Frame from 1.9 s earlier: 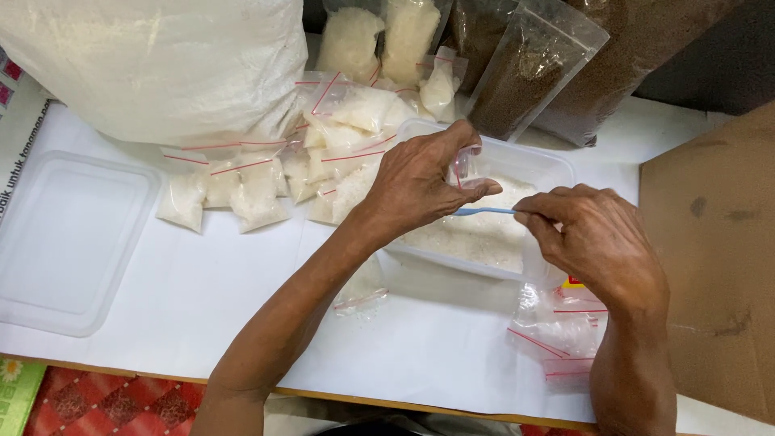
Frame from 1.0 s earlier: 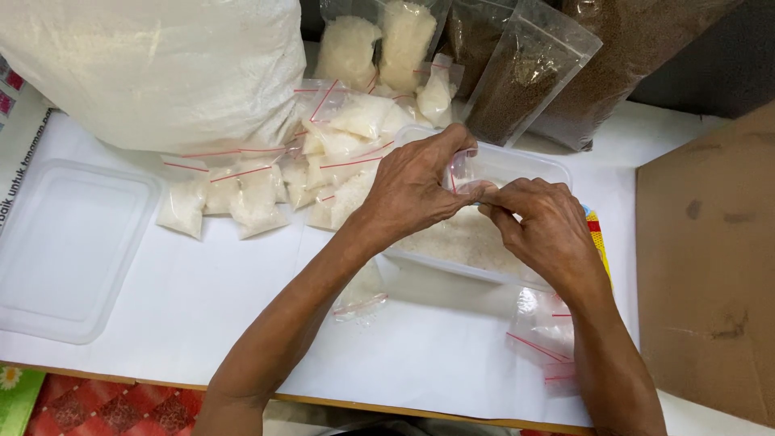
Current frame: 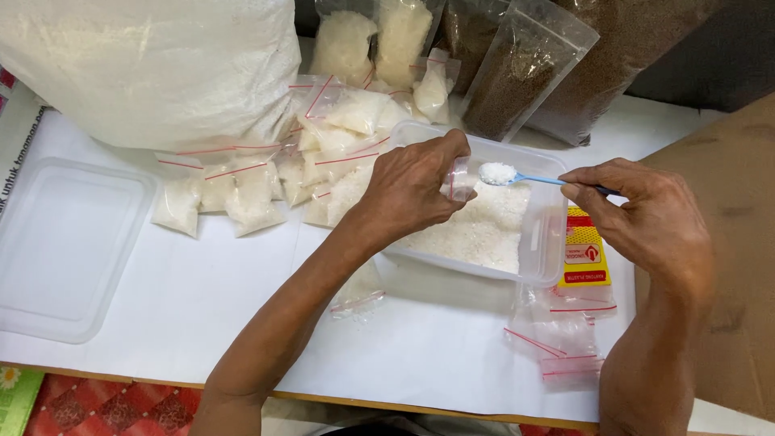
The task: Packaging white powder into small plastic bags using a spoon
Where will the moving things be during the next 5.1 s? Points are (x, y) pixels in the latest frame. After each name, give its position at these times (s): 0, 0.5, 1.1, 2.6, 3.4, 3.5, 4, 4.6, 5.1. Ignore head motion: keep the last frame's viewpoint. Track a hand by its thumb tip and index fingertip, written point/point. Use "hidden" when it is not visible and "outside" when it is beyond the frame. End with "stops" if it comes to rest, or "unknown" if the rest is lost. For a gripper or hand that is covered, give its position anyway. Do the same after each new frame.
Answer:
blue plastic spoon: (556, 182) (515, 190) (497, 230) (551, 175) (533, 183) (562, 176) (489, 225) (479, 191) (531, 179)
small clear zip bag with red strip: (458, 182) (458, 190) (456, 178) (454, 177) (455, 180) (456, 177) (455, 171) (453, 168) (454, 165)
left hand: (465, 195)/(456, 161) (463, 201)/(458, 165) (464, 189)/(456, 157) (459, 186)/(456, 155) (465, 192)/(462, 158) (471, 192)/(461, 156) (471, 185)/(460, 151) (465, 182)/(466, 149) (474, 179)/(463, 146)
right hand: (572, 186)/(566, 181) (529, 194)/(517, 186) (516, 229)/(506, 229) (566, 177)/(559, 171) (560, 171)/(542, 187) (583, 171)/(570, 177) (500, 223)/(501, 236) (493, 193)/(485, 193) (542, 180)/(538, 175)

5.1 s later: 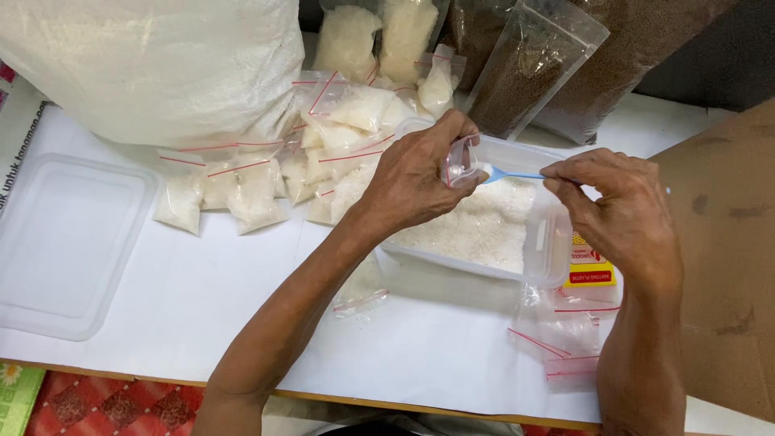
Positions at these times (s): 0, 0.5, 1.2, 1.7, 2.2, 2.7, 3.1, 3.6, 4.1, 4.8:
blue plastic spoon: (538, 177) (563, 186) (562, 195) (497, 192) (506, 184) (568, 178) (530, 188) (587, 186) (480, 212) (490, 195)
small clear zip bag with red strip: (460, 162) (460, 185) (460, 174) (461, 171) (460, 166) (460, 181) (462, 188) (460, 178) (461, 177) (461, 172)
left hand: (480, 177)/(470, 143) (457, 193)/(460, 162) (462, 186)/(465, 151) (467, 184)/(470, 150) (470, 182)/(472, 145) (448, 191)/(461, 158) (453, 194)/(462, 165) (450, 191)/(463, 154) (463, 189)/(470, 151) (464, 187)/(468, 148)
right hand: (549, 178)/(545, 173) (578, 187)/(571, 181) (580, 199)/(568, 199) (514, 195)/(505, 196) (519, 187)/(511, 183) (585, 181)/(579, 176) (543, 192)/(535, 186) (601, 188)/(597, 187) (498, 213)/(489, 214) (506, 197)/(494, 193)

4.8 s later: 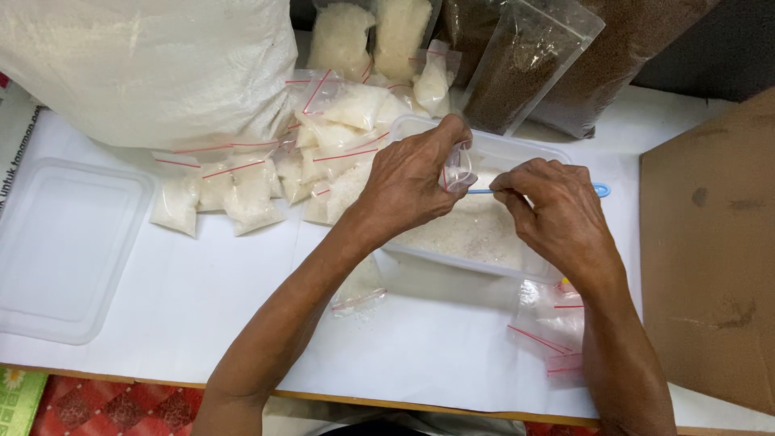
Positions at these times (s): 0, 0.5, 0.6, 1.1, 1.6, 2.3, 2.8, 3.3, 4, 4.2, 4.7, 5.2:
blue plastic spoon: (487, 191) (553, 174) (562, 174) (542, 187) (517, 221) (510, 185) (574, 185) (525, 219) (511, 182) (548, 179) (529, 186) (501, 222)
small clear zip bag with red strip: (457, 168) (458, 177) (456, 179) (455, 186) (460, 174) (455, 168) (453, 182) (452, 174) (452, 171) (451, 170) (457, 181) (457, 175)
left hand: (460, 184)/(464, 145) (449, 191)/(457, 156) (451, 190)/(454, 158) (445, 194)/(456, 162) (459, 185)/(463, 154) (458, 186)/(459, 147) (449, 192)/(457, 163) (449, 186)/(455, 150) (454, 186)/(458, 147) (455, 186)/(457, 148) (454, 196)/(462, 160) (462, 191)/(462, 153)
right hand: (504, 193)/(491, 189) (566, 175)/(558, 170) (579, 175)/(569, 171) (565, 180)/(551, 187) (536, 220)/(531, 227) (521, 190)/(512, 186) (587, 187)/(574, 180) (540, 216)/(530, 223) (523, 186)/(514, 181) (558, 181)/(551, 176) (546, 189)/(536, 191) (514, 224)/(511, 230)

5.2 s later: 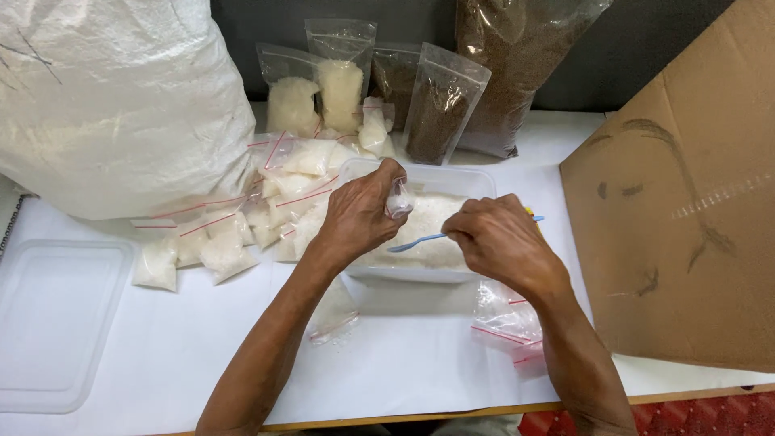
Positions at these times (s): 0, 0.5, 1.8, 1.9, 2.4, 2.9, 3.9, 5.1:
blue plastic spoon: (443, 235) (427, 211) (450, 207) (454, 204) (432, 246) (430, 209) (483, 192) (452, 211)
right hand: (454, 235)/(453, 241) (438, 212)/(433, 214) (468, 207)/(457, 208) (474, 206)/(462, 208) (444, 244)/(446, 252) (446, 208)/(437, 213) (497, 190)/(483, 190) (465, 216)/(464, 220)

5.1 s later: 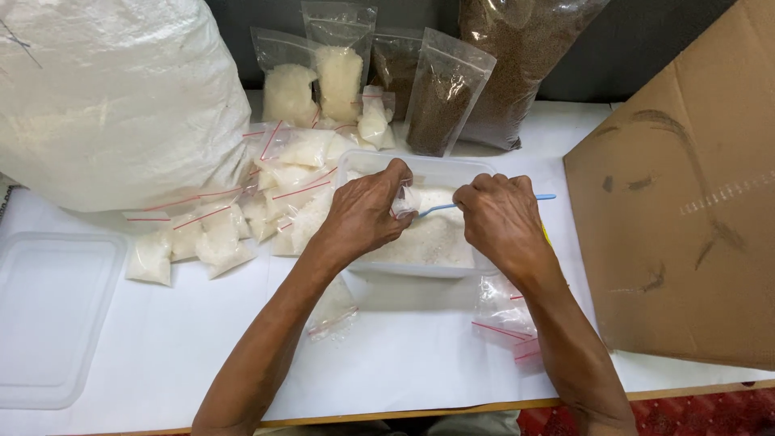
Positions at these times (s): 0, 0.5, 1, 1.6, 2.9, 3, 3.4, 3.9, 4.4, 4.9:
blue plastic spoon: (454, 205) (445, 201) (483, 186) (453, 207) (436, 206) (436, 206) (466, 190) (460, 198) (476, 205) (458, 200)
right hand: (467, 209)/(466, 213) (456, 200)/(449, 203) (495, 187)/(484, 187) (477, 208)/(463, 210) (449, 207)/(443, 206) (448, 206)/(442, 206) (475, 189)/(467, 189) (475, 201)/(466, 204) (493, 207)/(483, 208) (467, 203)/(458, 201)

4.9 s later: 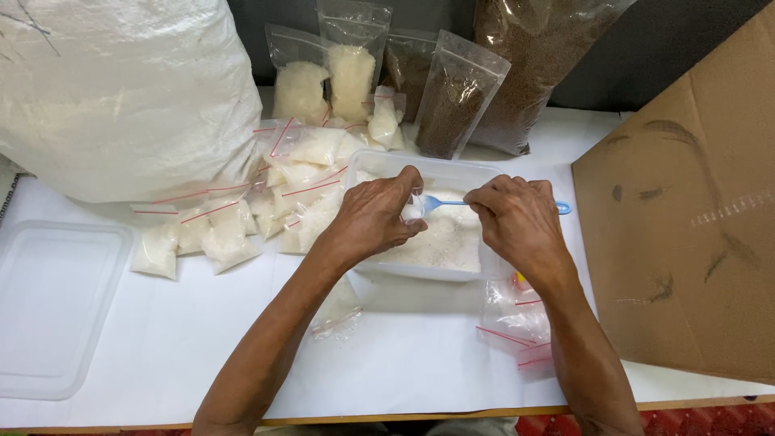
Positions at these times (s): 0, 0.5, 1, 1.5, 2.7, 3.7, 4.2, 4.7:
blue plastic spoon: (467, 203) (502, 197) (495, 216) (459, 227) stops
small clear zip bag with red strip: (412, 210) (414, 210) (414, 207) (418, 223) (438, 208) (427, 209) (434, 193) (431, 197)
left hand: (417, 227)/(415, 194) (417, 227)/(415, 193) (422, 223)/(419, 187) (438, 253)/(438, 204) (444, 263)/(445, 190) (420, 247)/(450, 164) (436, 210)/(442, 166) (444, 223)/(446, 176)
right hand: (476, 207)/(467, 205) (516, 196)/(499, 196) (506, 218)/(499, 218) (440, 221)/(430, 220) (463, 203)/(464, 208) (453, 195)/(462, 193) (466, 183)/(468, 191) (463, 186)/(461, 190)

